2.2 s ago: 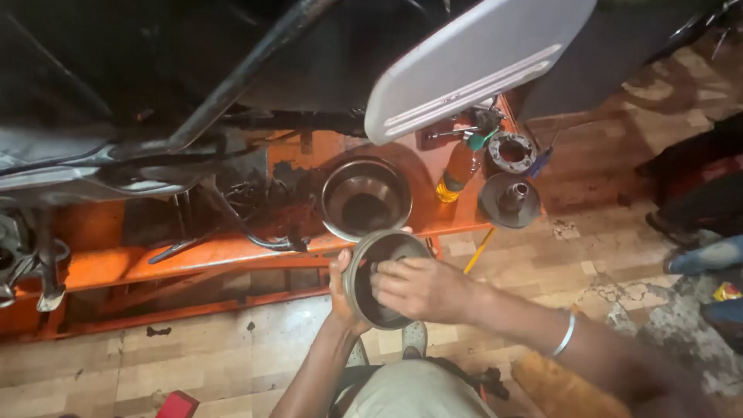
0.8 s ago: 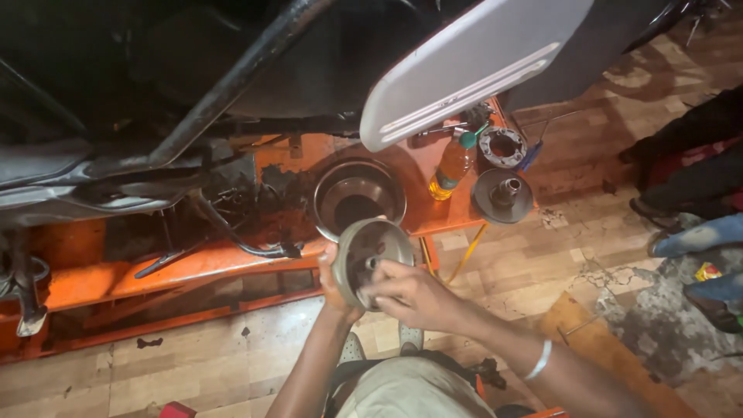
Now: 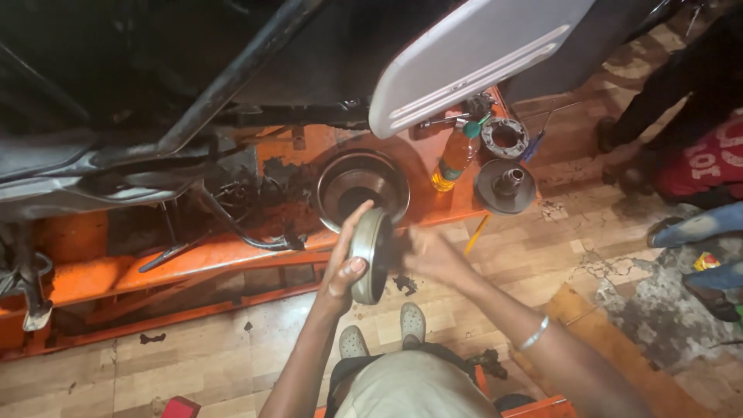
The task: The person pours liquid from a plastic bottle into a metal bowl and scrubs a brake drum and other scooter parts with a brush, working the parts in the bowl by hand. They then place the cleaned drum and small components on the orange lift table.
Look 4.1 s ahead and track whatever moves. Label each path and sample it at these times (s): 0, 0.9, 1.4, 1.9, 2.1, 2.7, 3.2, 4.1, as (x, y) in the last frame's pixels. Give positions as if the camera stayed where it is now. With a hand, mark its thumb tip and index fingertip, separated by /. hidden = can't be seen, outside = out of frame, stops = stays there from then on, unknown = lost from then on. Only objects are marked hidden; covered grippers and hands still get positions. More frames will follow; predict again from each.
round metal drum with holes: (370, 255) (383, 278) (376, 261) (387, 267) (386, 257) (406, 259) (440, 374) outside
small dark scrubbing rag: (398, 250) (412, 260) (364, 275) (402, 227) (415, 210) (441, 224) (439, 372) hidden
left hand: (360, 263)/(368, 201) (328, 272)/(375, 241) (386, 285)/(374, 263) (398, 298)/(376, 285) (354, 261)/(362, 242) (365, 282)/(369, 258) outside/(405, 415) outside
right hand: (398, 245)/(401, 242) (411, 280)/(385, 246) (383, 271)/(380, 257) (422, 235)/(401, 223) (415, 223)/(404, 208) (425, 208)/(409, 215) (447, 362)/(436, 366) (433, 294)/(431, 281)

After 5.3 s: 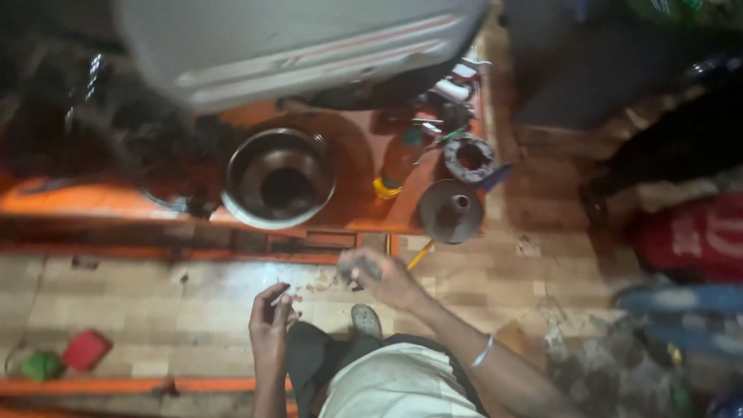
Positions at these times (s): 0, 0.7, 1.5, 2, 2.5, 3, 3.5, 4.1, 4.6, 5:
small dark scrubbing rag: (358, 268) (365, 210) stops
round clutch backing plate: (469, 158) (469, 158) (457, 146) (414, 206) (340, 288) (292, 335) (264, 315) (256, 332) (287, 320) (285, 298)
curved grey clutch shoe: hidden hidden hidden hidden (360, 267) (300, 296) (282, 286) (384, 199) (378, 198) (378, 198)
curved grey clutch shoe: hidden hidden hidden hidden (313, 274) (243, 327) (213, 303) (193, 316) (257, 286) (286, 272)
curved grey clutch shoe: hidden hidden hidden hidden (344, 316) (290, 367) (266, 346) (256, 369) (272, 342) (253, 297)
left hand: (290, 296)/(282, 284) (292, 287)/(293, 286) (413, 136)/(410, 130) (395, 148)/(381, 108) (297, 294)/(324, 241) (253, 334)/(290, 279) (233, 323)/(261, 268) (208, 333)/(256, 273) (227, 280)/(291, 279) (265, 281)/(272, 275)
right hand: (353, 275)/(345, 260) (464, 181)/(474, 167) (456, 139)/(455, 142) (413, 227)/(416, 214) (350, 278)/(358, 237) (316, 299)/(296, 274) (289, 299)/(285, 269) (379, 192)/(392, 196) (272, 303)/(263, 270) (296, 290)/(310, 266)

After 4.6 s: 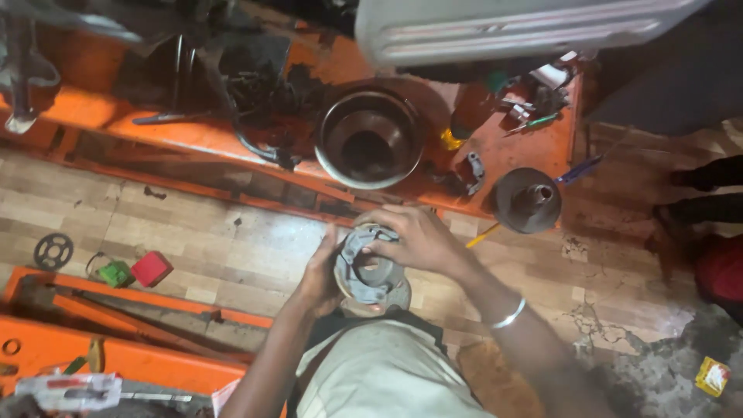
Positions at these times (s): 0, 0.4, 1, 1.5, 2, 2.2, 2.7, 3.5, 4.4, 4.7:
round clutch backing plate: (371, 272) (366, 251) (377, 275) (369, 280) (375, 282) (370, 263) (376, 285) (368, 263) (446, 172) (446, 172)
curved grey clutch shoe: (365, 236) (380, 230) (398, 237) (488, 161) (488, 154) stops
curved grey clutch shoe: (358, 289) (338, 246) (353, 244) (348, 252) (368, 248) (374, 232) (384, 254) (483, 258) (483, 258) (398, 239)
left hand: (326, 226)/(376, 235) (353, 233)/(356, 229) (366, 246)/(368, 246) (344, 250)/(359, 252) (339, 218)/(378, 244) (342, 235)/(369, 233) (371, 280)/(379, 261) (359, 262)/(374, 252) (431, 200)/(416, 182) (397, 216)/(405, 212)
right hand: (366, 254)/(359, 222) (382, 246)/(395, 226) (395, 252)/(399, 223) (481, 164)/(493, 164) (372, 268)/(369, 240) (372, 247)/(385, 230) (381, 267)/(377, 237) (469, 268)/(481, 228) (483, 264)/(476, 247) (448, 188)/(456, 185)

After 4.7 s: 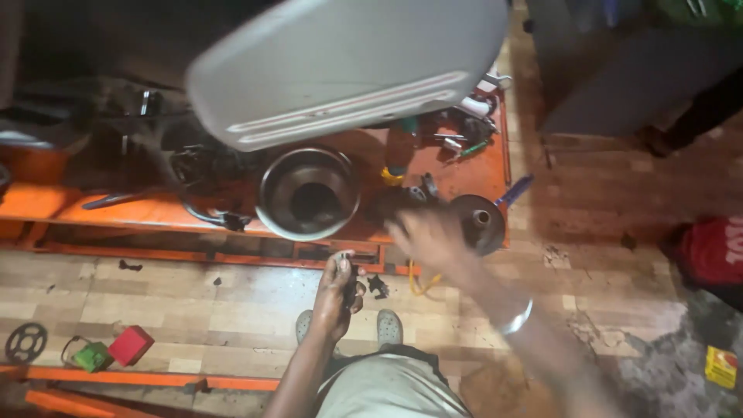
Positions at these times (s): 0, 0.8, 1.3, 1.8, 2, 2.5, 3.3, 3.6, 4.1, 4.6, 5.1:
curved grey clutch shoe: (349, 282) (312, 219) (327, 191) (322, 189) (330, 194) (324, 187) (312, 197) (314, 195) (312, 194) (321, 191) (311, 194)
plastic bottle with teal cap and label: (401, 151) (469, 167) (399, 212) (405, 209) (417, 207) (397, 217) (395, 224) (390, 227) (412, 225) (414, 160) (463, 147)
left hand: (344, 259)/(355, 254) (316, 208)/(305, 175) (327, 184)/(329, 175) (332, 171)/(338, 170) (337, 180)/(340, 173) (324, 181)/(332, 184) (310, 188)/(326, 185) (316, 185)/(330, 186) (326, 189)/(329, 170) (317, 179)/(323, 181) (314, 180)/(312, 177)
right hand: (389, 226)/(398, 221) (469, 154)/(454, 161) (345, 208)/(363, 203) (349, 216)/(363, 207) (364, 217)/(380, 207) (342, 227)/(358, 213) (343, 231)/(378, 199) (340, 236)/(373, 199) (360, 226)/(392, 203) (431, 158)/(412, 139) (480, 155)/(453, 138)

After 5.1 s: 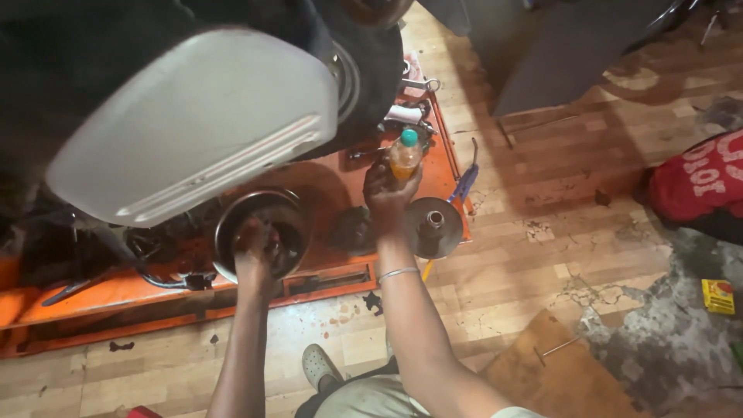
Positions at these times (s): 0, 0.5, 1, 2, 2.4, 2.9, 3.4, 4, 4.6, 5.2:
curved grey clutch shoe: (267, 238) (269, 257) (254, 288) (185, 397) (173, 383) (157, 400) (152, 397) (146, 393) (149, 393) outside
blue air blow gun with yellow hose: (464, 182) (464, 182) (536, 182) (239, 389) (231, 376) (221, 397) (216, 383) (216, 391) (218, 391) (295, 352)
left hand: (265, 224)/(265, 221) (252, 237)/(260, 229) (222, 270)/(271, 260) (164, 395)/(179, 381) (157, 379)/(167, 368) (128, 392)/(146, 379) (115, 394)/(143, 369) (113, 394)/(135, 371) (123, 385)/(147, 369) outside
right hand: (420, 161)/(390, 151) (499, 175)/(503, 168) (536, 184)/(539, 185) (256, 403)/(242, 376) (251, 375)/(249, 362) (239, 386)/(232, 373) (229, 387)/(223, 364) (237, 388)/(231, 372) (235, 387)/(232, 374) (308, 364)/(295, 351)

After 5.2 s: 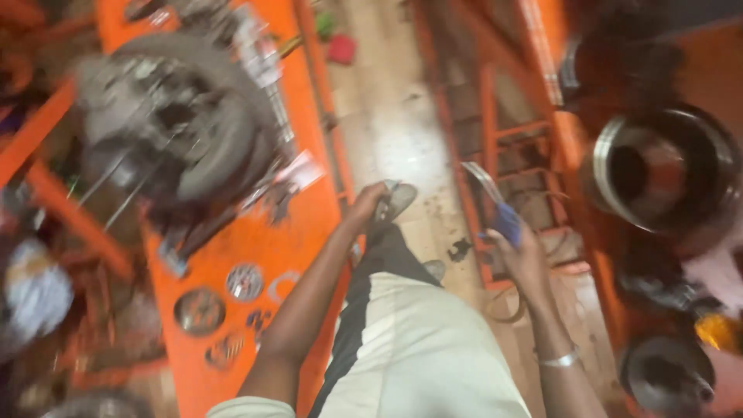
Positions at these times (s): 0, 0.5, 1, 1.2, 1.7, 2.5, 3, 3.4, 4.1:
curved grey clutch shoe: (695, 307) (695, 307) (695, 307) (695, 307) (718, 310) (666, 198) (653, 178) (624, 189) (659, 183)
curved grey clutch shoe: (382, 204) (264, 250) hidden hidden hidden hidden hidden hidden hidden
plastic bottle with teal cap and label: (721, 334) (721, 334) (721, 334) (721, 334) (721, 334) outside outside (708, 318) (736, 311)
blue air blow gun with yellow hose: (505, 222) (525, 271) outside outside outside hidden hidden outside outside
left hand: (384, 189)/(391, 194) (284, 243)/(273, 231) (349, 224)/(351, 208) (454, 228)/(459, 207) (733, 370)/outside (729, 229)/outside (726, 175)/(726, 194) (661, 206)/(705, 183) (703, 197)/(709, 173)
right hand: (493, 235)/(501, 219) (510, 265)/(507, 264) (596, 400)/(609, 403) outside outside outside outside (689, 272)/(696, 262) (734, 252)/(737, 270)

